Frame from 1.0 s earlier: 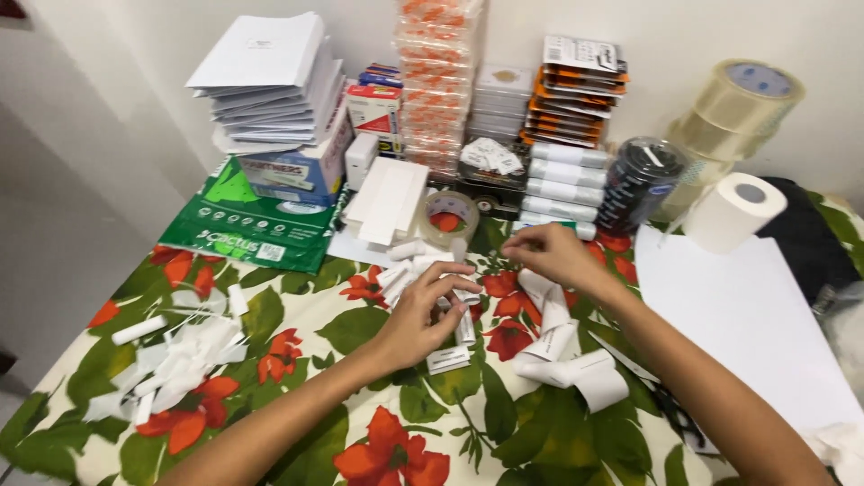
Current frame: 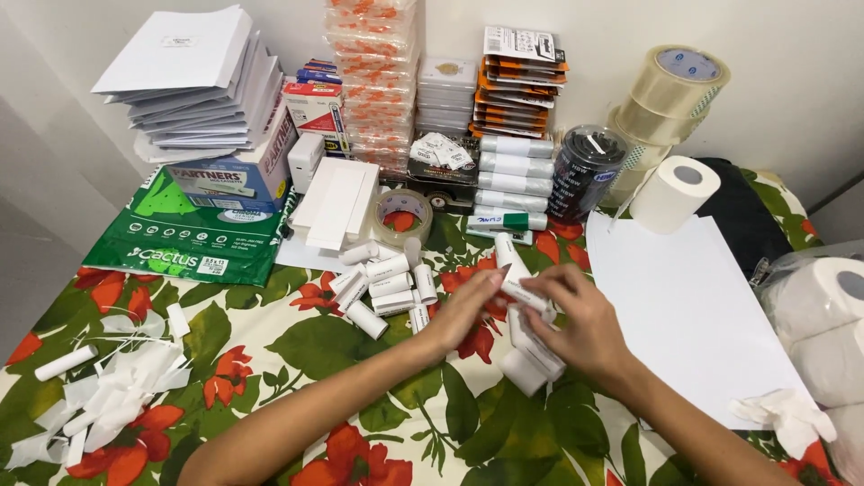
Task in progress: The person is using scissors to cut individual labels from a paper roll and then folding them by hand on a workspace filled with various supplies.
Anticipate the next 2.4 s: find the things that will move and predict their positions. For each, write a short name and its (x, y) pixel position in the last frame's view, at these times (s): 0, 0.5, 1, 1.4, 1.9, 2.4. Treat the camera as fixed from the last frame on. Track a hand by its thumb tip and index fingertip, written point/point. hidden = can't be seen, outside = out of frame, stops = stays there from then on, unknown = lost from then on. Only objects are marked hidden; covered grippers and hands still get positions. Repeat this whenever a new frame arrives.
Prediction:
white printed label strip: (527, 321) (502, 315) (504, 308) (545, 314) (546, 332) (555, 339)
left hand: (495, 279)/(509, 275) (500, 287)/(504, 264) (502, 294)/(501, 252) (535, 332)/(517, 244) (550, 326)/(562, 290) (549, 329)/(564, 297)
right hand: (526, 308)/(521, 286) (520, 328)/(520, 303) (547, 286)/(527, 267) (577, 292)/(589, 227) (573, 319)/(585, 248) (645, 398)/(637, 361)

